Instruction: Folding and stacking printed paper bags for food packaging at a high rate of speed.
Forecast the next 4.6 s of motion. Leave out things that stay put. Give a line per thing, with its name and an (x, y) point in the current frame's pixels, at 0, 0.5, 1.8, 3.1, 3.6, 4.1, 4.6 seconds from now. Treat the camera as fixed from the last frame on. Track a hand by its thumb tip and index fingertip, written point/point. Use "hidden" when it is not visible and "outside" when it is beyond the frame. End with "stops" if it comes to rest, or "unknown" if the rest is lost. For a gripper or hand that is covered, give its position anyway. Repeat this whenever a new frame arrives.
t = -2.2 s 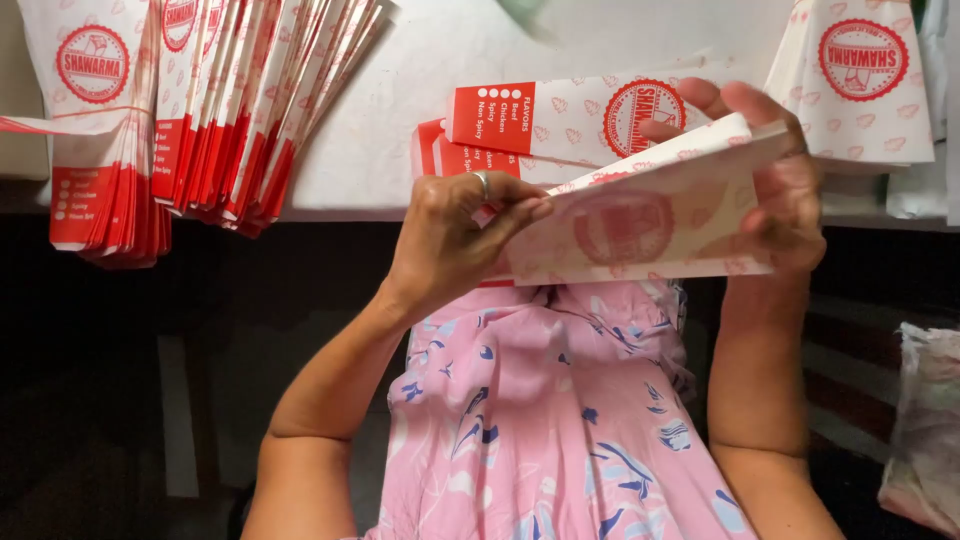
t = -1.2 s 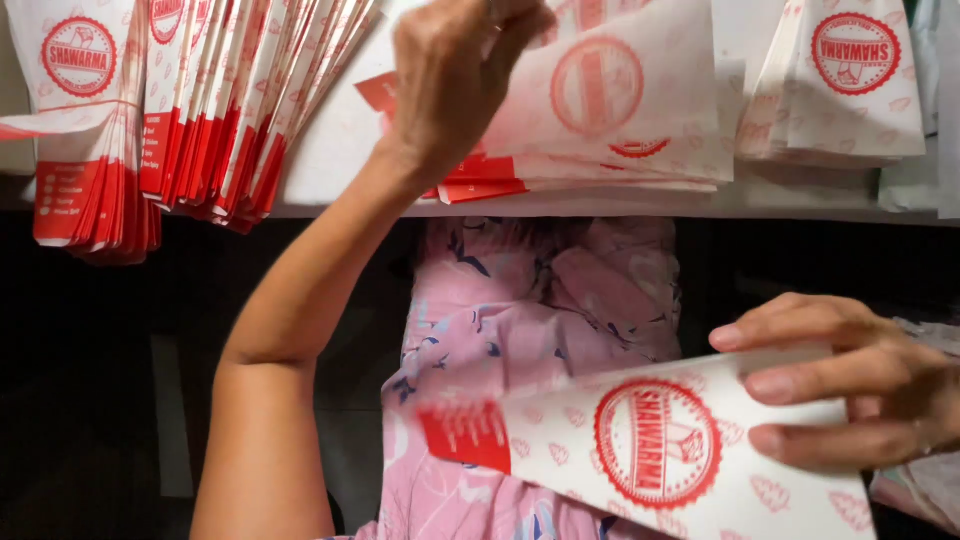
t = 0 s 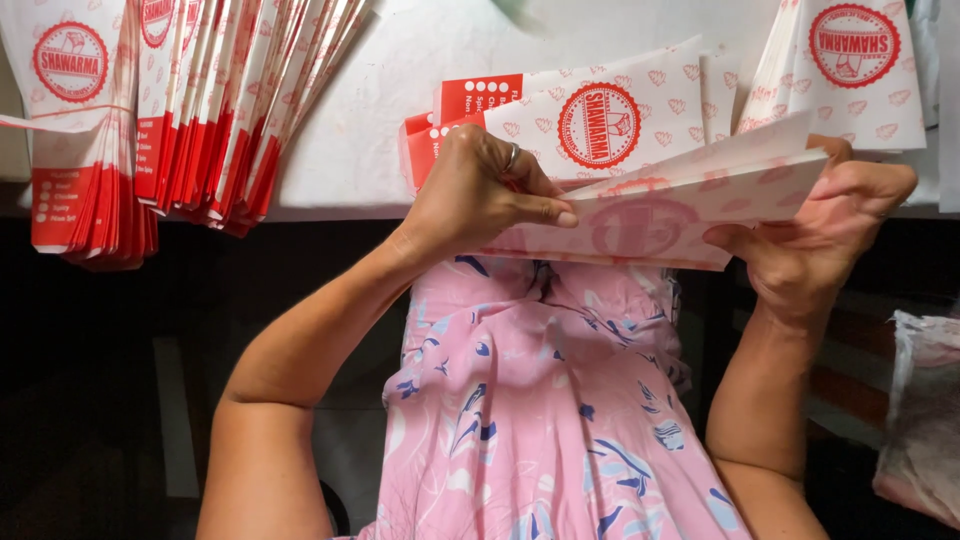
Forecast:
bunch of folded shawarma wrappers: (638, 218) (622, 308) (641, 233) (642, 237) (637, 241) (661, 323) (641, 239)
shawarma paper wrapper: hidden (605, 123) (588, 83) (588, 83) (588, 83) hidden hidden
shawarma paper wrapper: hidden hidden (641, 184) (592, 139) (592, 139) (592, 139) hidden
shawarma paper wrapper: hidden hidden hidden hidden (635, 182) (594, 84) (588, 105)
left hand: (571, 215)/(555, 207) (532, 97)/(529, 92) (567, 233)/(555, 221) (560, 230)/(565, 224) (562, 217)/(552, 201) (545, 102)/(539, 100) (565, 228)/(572, 223)
right hand: (711, 237)/(839, 193) (785, 250)/(846, 212) (709, 238)/(778, 170) (717, 216)/(750, 192) (700, 266)/(750, 205) (827, 296)/(768, 277) (709, 214)/(746, 202)

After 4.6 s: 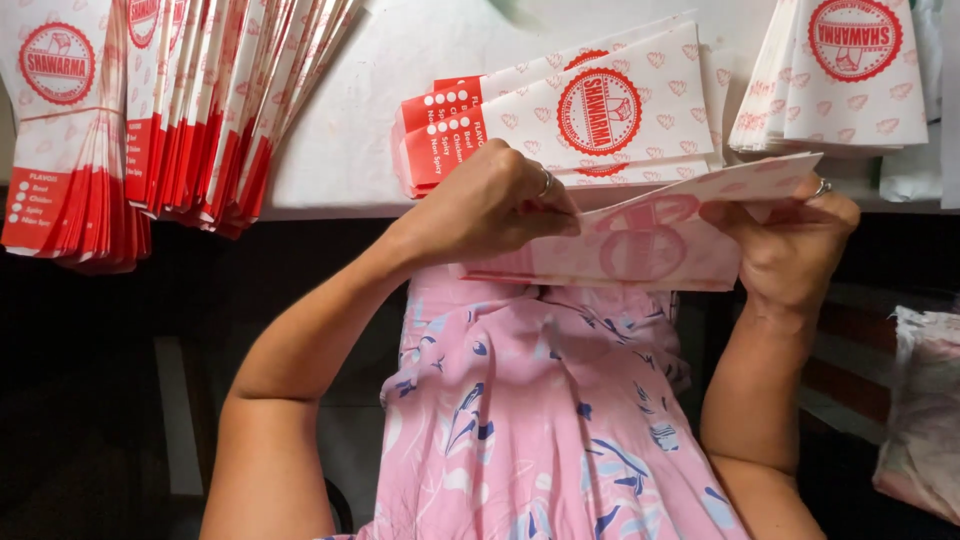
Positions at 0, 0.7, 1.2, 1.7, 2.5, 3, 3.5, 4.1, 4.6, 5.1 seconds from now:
bunch of folded shawarma wrappers: (642, 237) (646, 248) (646, 244) (648, 206) (718, 333) (704, 312) (692, 277) (672, 269) (660, 232) (648, 217)
stack of shawarma wrappers: (570, 127) (570, 127) (570, 127) (570, 127) (570, 127) (576, 139) (571, 120) (578, 118) (584, 103) (571, 106)
shawarma paper wrapper: hidden (608, 150) (582, 132) (606, 68) hidden hidden hidden hidden hidden hidden
shawarma paper wrapper: hidden hidden hidden hidden hidden (593, 79) (584, 96) (589, 105) (586, 89) (582, 87)
left hand: (565, 227)/(572, 221) (540, 148)/(537, 139) (573, 164)/(549, 146) (559, 199)/(546, 188) unknown
right hand: (711, 212)/(748, 199) (719, 293)/(850, 142) (729, 238)/(759, 219) (725, 262)/(776, 213) (871, 316)/(827, 274) (856, 300)/(803, 268) (799, 272)/(798, 247) (790, 261)/(781, 249) (742, 221)/(770, 211) (712, 212)/(775, 192)

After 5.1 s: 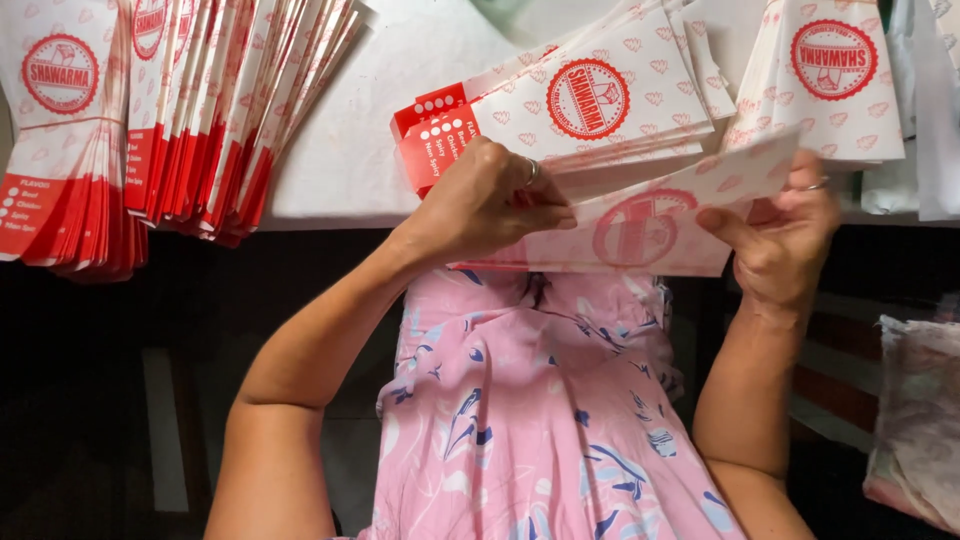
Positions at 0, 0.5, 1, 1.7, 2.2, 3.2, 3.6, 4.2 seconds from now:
bunch of folded shawarma wrappers: (642, 225) (637, 235) (655, 267) (639, 213) (620, 256) (627, 95) hidden hidden
stack of shawarma wrappers: (570, 112) (570, 112) (570, 112) (570, 112) (570, 112) (547, 141) (562, 122) (565, 123)
shawarma paper wrapper: hidden (630, 172) (580, 89) (579, 84) hidden hidden hidden hidden
left hand: (561, 224)/(564, 211) (556, 192)/(548, 177) (540, 54)/(528, 62) (559, 229)/(558, 214) (532, 123)/(530, 114) (482, 206)/(487, 193) (527, 208)/(485, 83) (525, 163)/(487, 40)
right hand: (704, 221)/(764, 202) (716, 256)/(755, 256) (791, 293)/(798, 280) (708, 229)/(778, 168) (718, 287)/(790, 271) (744, 85)/(774, 61) (751, 131)/(690, 30) (610, 208)/(574, 81)

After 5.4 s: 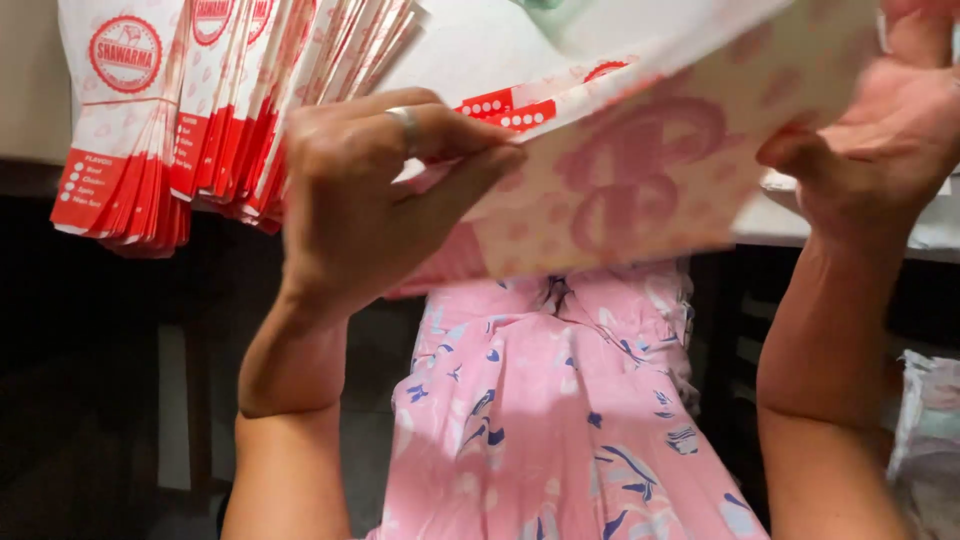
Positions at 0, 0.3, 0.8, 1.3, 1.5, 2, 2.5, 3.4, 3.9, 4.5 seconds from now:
bunch of folded shawarma wrappers: (630, 180) (647, 189) (720, 381) (674, 248) (675, 233) (668, 236) (697, 306) (673, 250) (711, 338) (676, 244)
shawarma paper wrapper: hidden (657, 129) (635, 99) (631, 99) (631, 99) (631, 99) hidden hidden hidden hidden
shawarma paper wrapper: hidden hidden hidden hidden hidden (675, 183) (618, 91) (620, 107) hidden hidden
shawarma paper wrapper: hidden hidden hidden hidden hidden hidden hidden (684, 194) (632, 81) (625, 98)
left hand: (511, 156)/(503, 143) (555, 176)/(542, 172) (588, 60)/(583, 61) (608, 248)/(592, 245) (610, 238)/(607, 220) (597, 194)/(585, 188) (588, 141)/(571, 130) (602, 237)/(599, 221) (577, 69)/(570, 74) (605, 232)/(609, 220)
right hand: (766, 152)/outside (738, 190)/(799, 157) (877, 367)/(865, 343) (766, 225)/(809, 217) (758, 239)/(839, 178) (744, 274)/(799, 249) (847, 270)/(810, 273) (748, 251)/(817, 190) (893, 330)/(815, 302) (751, 232)/(814, 219)

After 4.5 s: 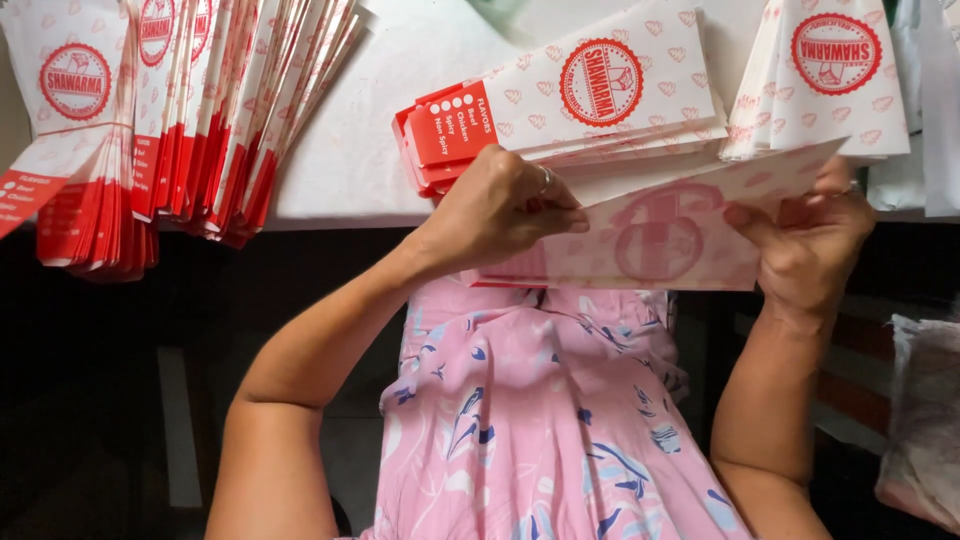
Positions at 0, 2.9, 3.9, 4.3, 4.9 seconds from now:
stack of shawarma wrappers: (573, 112) (625, 21) (650, 32) (631, 56) (645, 58)
left hand: (577, 226)/(580, 213) (541, 184)/(486, 96) (606, 83)/outside (605, 126)/outside (602, 128)/(552, 10)
right hand: (731, 214)/(793, 196) (709, 10)/outside (584, 96)/(614, 46) (584, 180)/outside (569, 177)/(639, 47)

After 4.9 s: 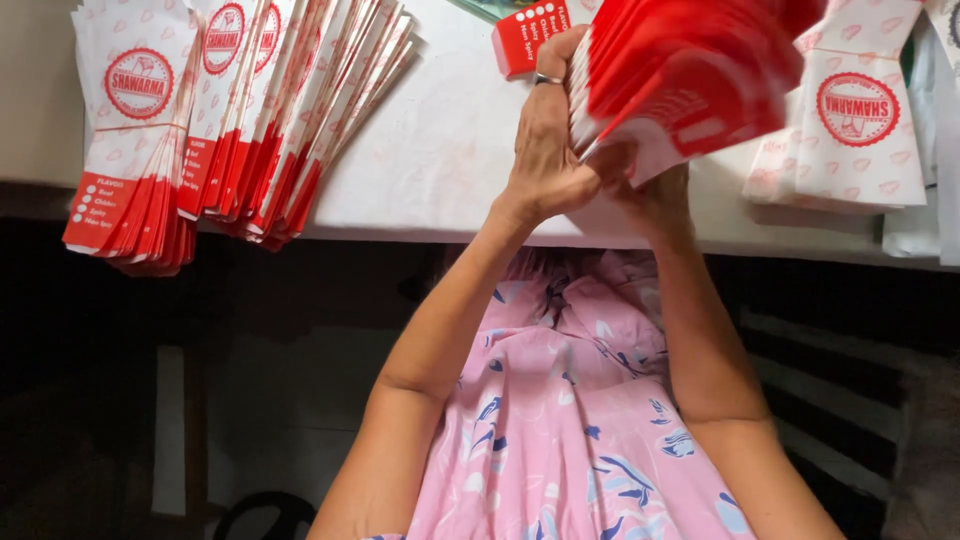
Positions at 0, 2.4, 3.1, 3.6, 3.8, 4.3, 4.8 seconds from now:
stack of shawarma wrappers: (675, 83) (654, 9) hidden hidden hidden hidden hidden
bunch of folded shawarma wrappers: (533, 33) (614, 140) (580, 179) (654, 245) (671, 297) (602, 235) (600, 219)
left hand: (629, 147)/(590, 33) (577, 176)/(580, 143) (571, 154)/(557, 139) (536, 64)/(528, 69) (560, 109)/(549, 118) (571, 221)/(582, 206) (570, 185)/(573, 179)

